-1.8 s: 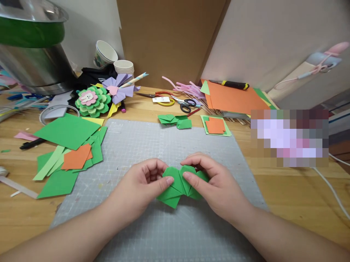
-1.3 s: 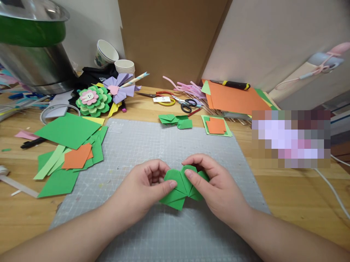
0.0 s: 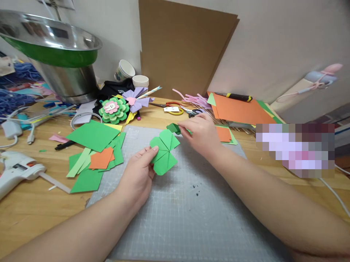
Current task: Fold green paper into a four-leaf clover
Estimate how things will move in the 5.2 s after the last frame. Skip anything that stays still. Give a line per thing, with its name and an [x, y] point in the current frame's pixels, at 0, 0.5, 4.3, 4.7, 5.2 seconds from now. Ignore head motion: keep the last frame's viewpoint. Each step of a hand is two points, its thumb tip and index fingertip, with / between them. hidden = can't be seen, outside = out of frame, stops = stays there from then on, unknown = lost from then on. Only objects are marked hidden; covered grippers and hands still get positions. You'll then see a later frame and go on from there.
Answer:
green paper clover assembly: [164, 151] [181, 168] [176, 179] [178, 173] [177, 173]
folded green paper leaf: [174, 128] hidden [198, 170] [197, 169] [196, 171]
left hand: [160, 146]/[161, 149] [174, 161]/[178, 159] [187, 168]/[176, 171] [182, 161]/[182, 165] [184, 164]/[178, 165]
right hand: [182, 128]/[179, 132] [197, 168]/[195, 169] [205, 164]/[202, 153] [197, 161]/[192, 163] [195, 166]/[188, 160]

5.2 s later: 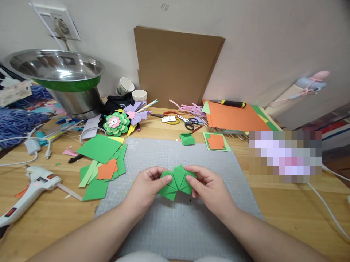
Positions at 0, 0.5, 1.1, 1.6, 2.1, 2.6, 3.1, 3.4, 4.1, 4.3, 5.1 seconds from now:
green paper clover assembly: [171, 183] [170, 184] [159, 165] [160, 166] [160, 167] [160, 166] [164, 169] [166, 172] stops
folded green paper leaf: [187, 181] [186, 183] [185, 175] [188, 175] [172, 195] [142, 231] [184, 169] [182, 173] stops
left hand: [176, 176]/[171, 176] [176, 176]/[172, 175] [159, 159]/[155, 159] [160, 160]/[157, 160] [160, 160]/[159, 160] [160, 160]/[155, 162] [164, 162]/[156, 165] [167, 166]/[157, 166] [167, 166]/[159, 167] stops
right hand: [186, 177]/[182, 170] [185, 178]/[180, 172] [186, 179]/[190, 172] [187, 180]/[183, 171] unknown

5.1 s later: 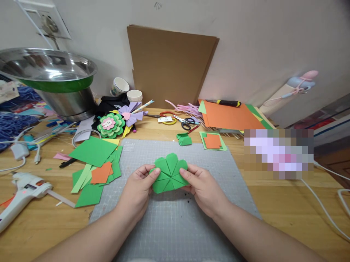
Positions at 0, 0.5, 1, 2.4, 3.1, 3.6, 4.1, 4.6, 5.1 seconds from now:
green paper clover assembly: [166, 174] [161, 177] [164, 182] [165, 182] [159, 174] [161, 176] stops
folded green paper leaf: [179, 174] [176, 181] [178, 187] [180, 187] [175, 175] stops
left hand: [163, 169]/[158, 169] [162, 167]/[155, 169] [167, 171]/[160, 172] [171, 176]/[168, 175] [163, 170]/[161, 167] [166, 171]/[164, 168] [166, 170]/[163, 167] [166, 172]/[165, 167] [168, 172]/[167, 167]
right hand: [180, 168]/[172, 166] [175, 173]/[168, 171] [171, 173]/[170, 176] [175, 173]/[172, 176] [178, 171]/[171, 173] [178, 171]/[172, 170] [178, 171]/[172, 172] [179, 171]/[173, 167] [180, 172]/[173, 167]

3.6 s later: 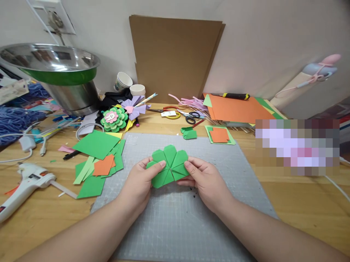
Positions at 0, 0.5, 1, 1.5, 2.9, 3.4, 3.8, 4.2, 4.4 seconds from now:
green paper clover assembly: [164, 167] [164, 166] [165, 167] [166, 168] [177, 182] [168, 169] [170, 168] [172, 169] [173, 168]
left hand: [169, 161]/[167, 159] [169, 160]/[166, 158] [169, 162]/[168, 158] [171, 162]/[170, 158] [183, 181]/[178, 173] [174, 167]/[170, 164] [171, 164]/[174, 168] stops
right hand: [182, 161]/[176, 161] [182, 161]/[175, 163] [183, 161]/[176, 158] [184, 162]/[176, 158] [179, 174]/[181, 176] [173, 178]/[173, 177] [176, 172]/[178, 177] [175, 172]/[173, 172] [174, 172]/[171, 174]

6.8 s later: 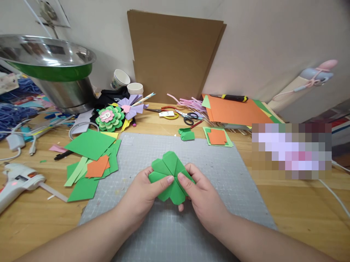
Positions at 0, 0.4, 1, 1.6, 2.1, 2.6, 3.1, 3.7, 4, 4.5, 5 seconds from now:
green paper clover assembly: [171, 178] [170, 179] [160, 168] [161, 170] [167, 178] [173, 184] [168, 175] [165, 173] [166, 173] stops
folded green paper leaf: [187, 135] [187, 135] [182, 133] [189, 124] [189, 174] [192, 182] [187, 174] [185, 167] [183, 167] [183, 162] [183, 163]
left hand: [177, 177]/[177, 177] [177, 178]/[178, 180] [164, 164]/[164, 164] [165, 165]/[165, 164] [176, 176]/[173, 174] [182, 183]/[180, 183] [174, 173]/[171, 171] [170, 169]/[169, 167] [170, 169]/[169, 166] [171, 172]/[174, 168] [173, 172]/[174, 170]
right hand: [177, 173]/[179, 181] [175, 175]/[178, 182] [179, 140]/[179, 129] [190, 131]/[185, 120] [189, 165]/[192, 162] [187, 172]/[194, 171] [188, 176]/[188, 165] [187, 173]/[191, 157] [184, 178]/[185, 178] [187, 172]/[188, 173] [186, 172]/[185, 172]

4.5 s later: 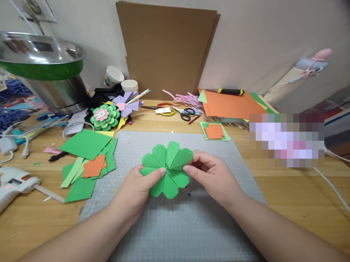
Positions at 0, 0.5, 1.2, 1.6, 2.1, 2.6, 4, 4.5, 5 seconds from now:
green paper clover assembly: [165, 170] [164, 171] [166, 173] [169, 176] [167, 174] [166, 174] [165, 175] [190, 215] [178, 214]
folded green paper leaf: [179, 157] [179, 157] [181, 159] [184, 163] [182, 161] [182, 161] hidden hidden hidden
left hand: [168, 167]/[171, 164] [169, 167]/[171, 166] [170, 168]/[172, 167] [173, 173]/[174, 172] [171, 170]/[170, 169] [171, 171]/[172, 169] [163, 180]/[164, 184] unknown
right hand: [184, 166]/[184, 168] [182, 167]/[182, 167] [182, 171]/[185, 169] [183, 177]/[184, 184] [182, 175]/[180, 174] [181, 171]/[184, 175] [190, 174]/[189, 177] [222, 209]/[195, 204] [197, 187]/[190, 189]

